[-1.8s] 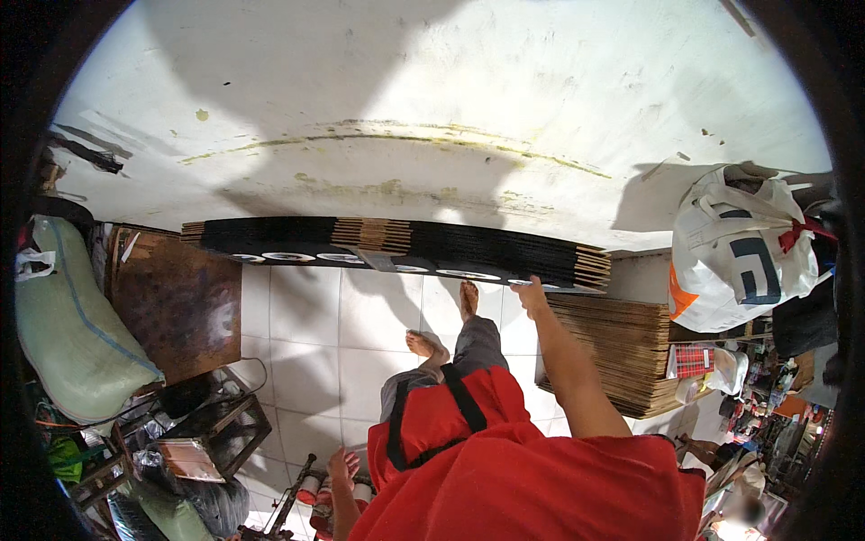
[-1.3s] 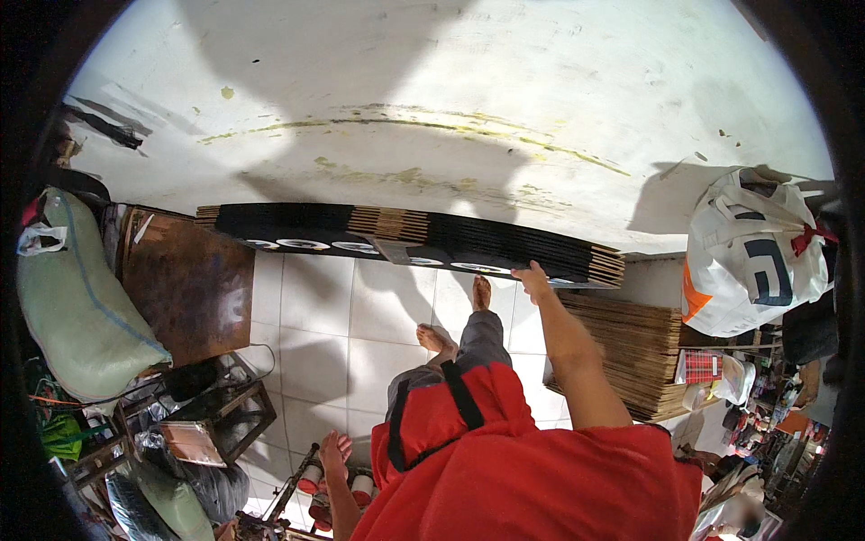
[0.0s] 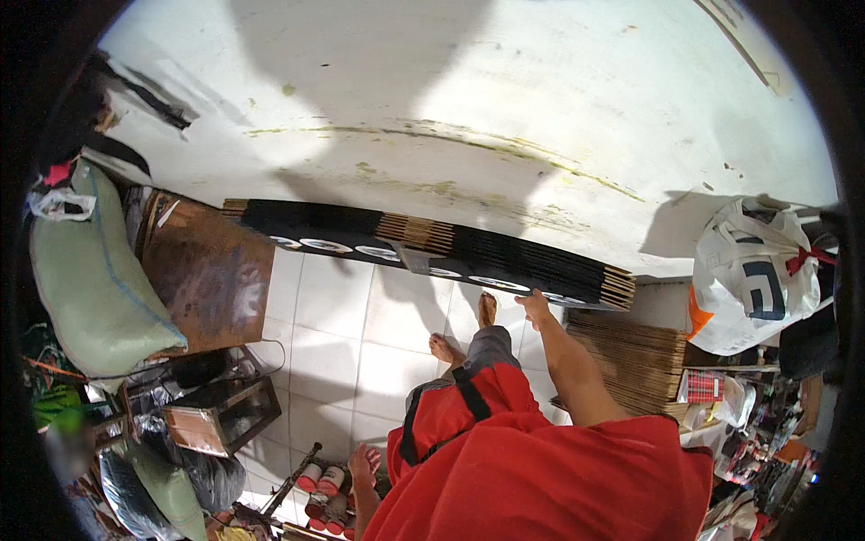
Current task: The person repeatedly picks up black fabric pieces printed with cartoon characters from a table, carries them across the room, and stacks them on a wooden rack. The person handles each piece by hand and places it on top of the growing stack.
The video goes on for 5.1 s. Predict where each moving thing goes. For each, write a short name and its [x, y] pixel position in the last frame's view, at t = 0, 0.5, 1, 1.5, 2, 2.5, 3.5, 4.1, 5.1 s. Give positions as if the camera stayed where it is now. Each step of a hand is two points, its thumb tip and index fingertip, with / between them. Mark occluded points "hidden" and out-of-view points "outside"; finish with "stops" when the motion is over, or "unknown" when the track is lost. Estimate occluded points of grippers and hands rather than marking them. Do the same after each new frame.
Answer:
left hand: [362, 444]/[367, 444] [384, 442]/[390, 441] [454, 431]/[458, 427] [438, 424]/[443, 419] [430, 430]/[436, 426] [431, 429]/[439, 426] [485, 417]/[488, 417] [473, 407]/[477, 410] [454, 415]/[458, 414]
right hand: [516, 298]/[536, 290] [486, 319]/[496, 300] [434, 277]/[440, 273] [433, 291]/[436, 286] [411, 299]/[416, 299] [421, 286]/[425, 285] [427, 282]/[428, 281] [411, 299]/[416, 297] [419, 300]/[420, 296]

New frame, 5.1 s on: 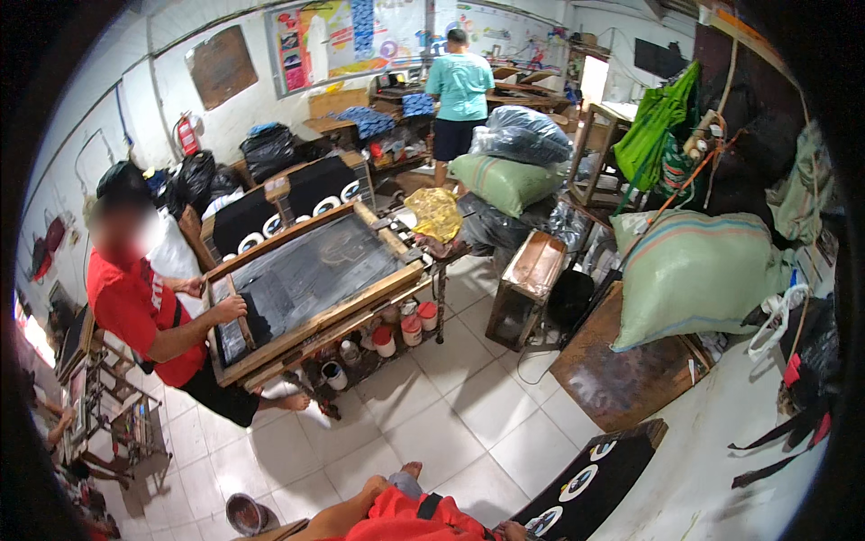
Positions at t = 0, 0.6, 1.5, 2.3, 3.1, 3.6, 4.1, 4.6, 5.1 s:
board with black cat-print fabric: hidden hidden [313, 298] [308, 287] [385, 417] [503, 447] [561, 372] [591, 343] [599, 340]
left hand: [391, 486]/[387, 487] [392, 487]/[388, 488] [318, 321]/[327, 328] [315, 317]/[317, 318] [337, 513]/[333, 510] [399, 510]/[408, 491] [436, 416]/[449, 412] [452, 353]/[481, 370] [459, 343]/[486, 364]
right hand: [494, 528]/[495, 531] [501, 532]/[501, 534] [521, 522]/[518, 519] [513, 486]/[519, 486] [583, 383]/[587, 371] [690, 362]/[703, 336] [765, 353]/[771, 349] [766, 445]/[776, 444] [763, 463]/[773, 466]

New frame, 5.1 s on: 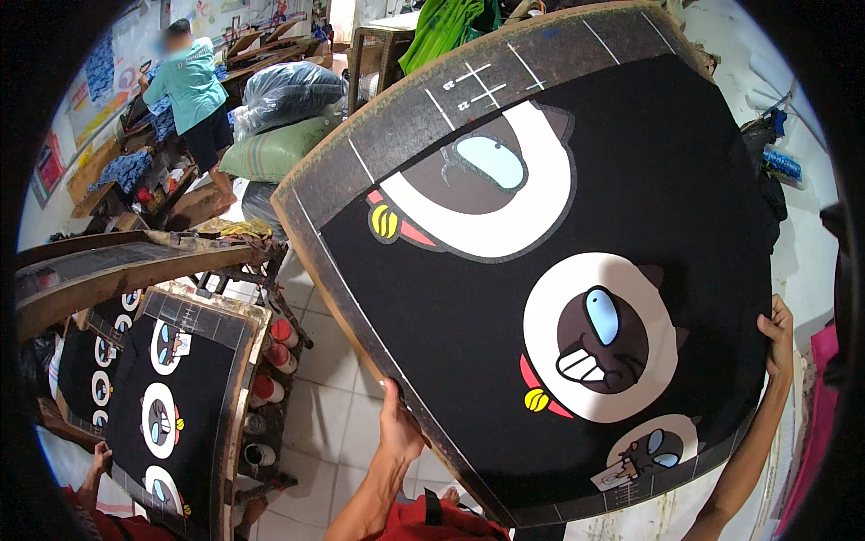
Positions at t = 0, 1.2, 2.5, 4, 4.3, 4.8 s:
board with black cat-print fabric: [554, 284] [550, 284] [507, 412] [540, 381] stops
left hand: [383, 380]/[419, 372] [386, 379]/[421, 369] [338, 504]/[336, 514] [402, 477]/[395, 483] [401, 485]/[394, 491] [407, 477]/[403, 482]
right hand: [758, 315]/[763, 311] [762, 322]/[757, 296] [538, 407]/[541, 401] [559, 387]/[565, 386] [560, 389]/[566, 388] [564, 387]/[573, 382]

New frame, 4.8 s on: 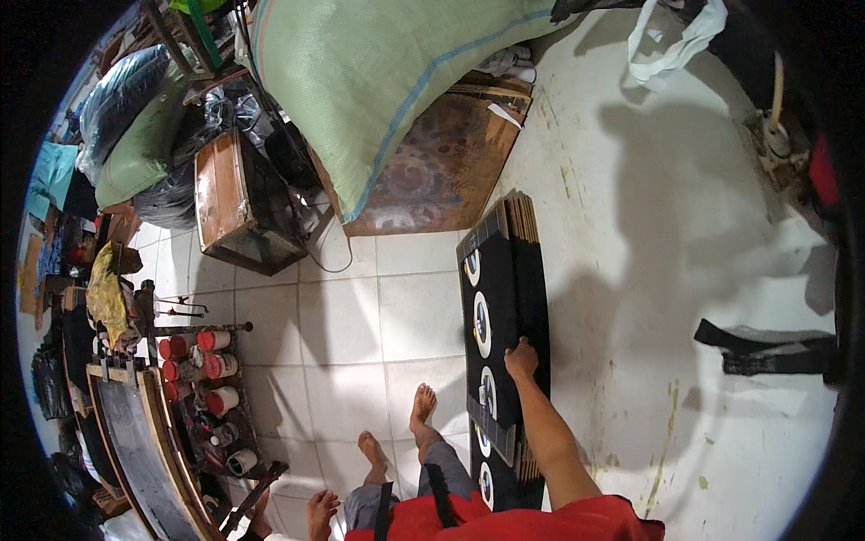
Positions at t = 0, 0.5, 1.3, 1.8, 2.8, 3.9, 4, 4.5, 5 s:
left hand: [328, 494]/[330, 493] [311, 494]/[314, 492] [309, 499]/[314, 499] outside outside [359, 537]/[362, 535] [358, 536]/[361, 535] [343, 518]/[348, 517] [182, 478]/[186, 469]
right hand: [509, 351]/[523, 340] [456, 464]/[468, 452] [446, 495]/[451, 493] [505, 460]/[508, 453] [509, 448]/[511, 441] [474, 466]/[479, 455] [476, 462]/[480, 449] [470, 468]/[472, 466] [427, 438]/[427, 431]

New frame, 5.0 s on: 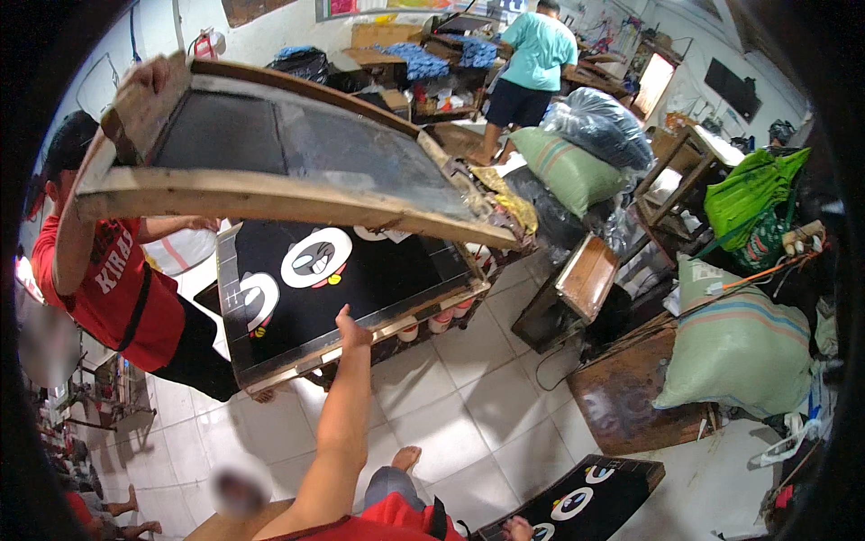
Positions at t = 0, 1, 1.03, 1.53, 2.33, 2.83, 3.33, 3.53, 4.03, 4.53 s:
board with black cat-print fabric: [338, 281] [340, 353] [345, 366] [493, 533] [629, 503] [671, 480] [681, 491] [682, 493] [569, 537] outside
left hand: [349, 307]/[356, 310] [322, 432]/[315, 436] [323, 457]/[316, 460] outside [476, 498]/[491, 482] [532, 446]/[541, 457] [546, 439]/[553, 454] [548, 436]/[554, 450] [414, 439]/[406, 438] [388, 457]/[380, 454]
right hand: [506, 523]/[509, 520] [558, 483]/[557, 480] [569, 478]/[569, 475] [681, 473]/[689, 457] outside/[754, 537] unknown

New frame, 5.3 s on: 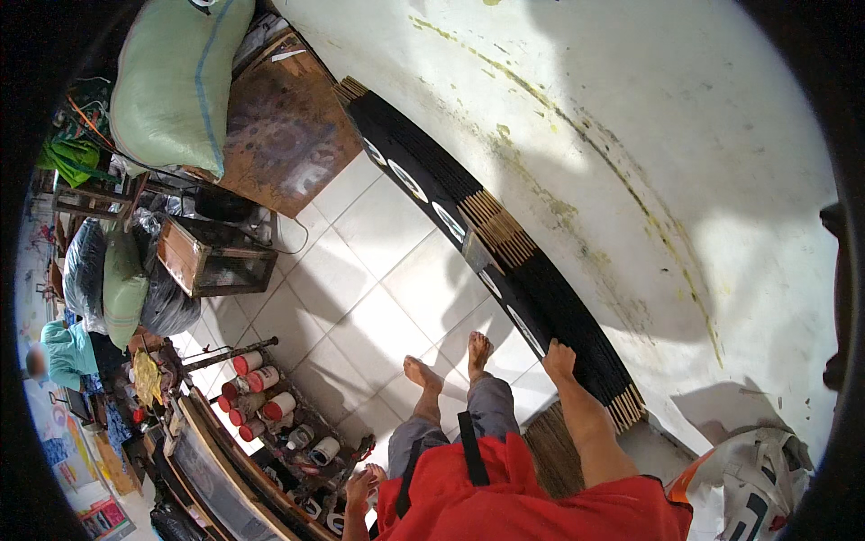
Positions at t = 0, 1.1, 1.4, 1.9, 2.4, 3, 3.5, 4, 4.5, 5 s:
board with black cat-print fabric: [530, 329] [536, 325] [535, 327] [537, 325] [537, 324] [536, 323] [535, 323] [528, 324] [510, 303] hidden
left hand: [368, 471]/[370, 471] [374, 456]/[376, 455] [353, 438]/[354, 435] [337, 430]/[339, 427] [348, 445]/[350, 444] [364, 451]/[366, 449] [377, 457]/[377, 454] [399, 455]/[402, 452] [409, 447]/[416, 444] [399, 432]/[406, 430]
right hand: [552, 355]/[554, 348] [561, 348]/[563, 343] [562, 344]/[565, 342] [562, 343]/[566, 341] [564, 345]/[566, 343] [564, 346]/[566, 344] [567, 349]/[572, 342] [534, 335]/[534, 325] [506, 327]/[508, 317] [468, 305]/[472, 296]

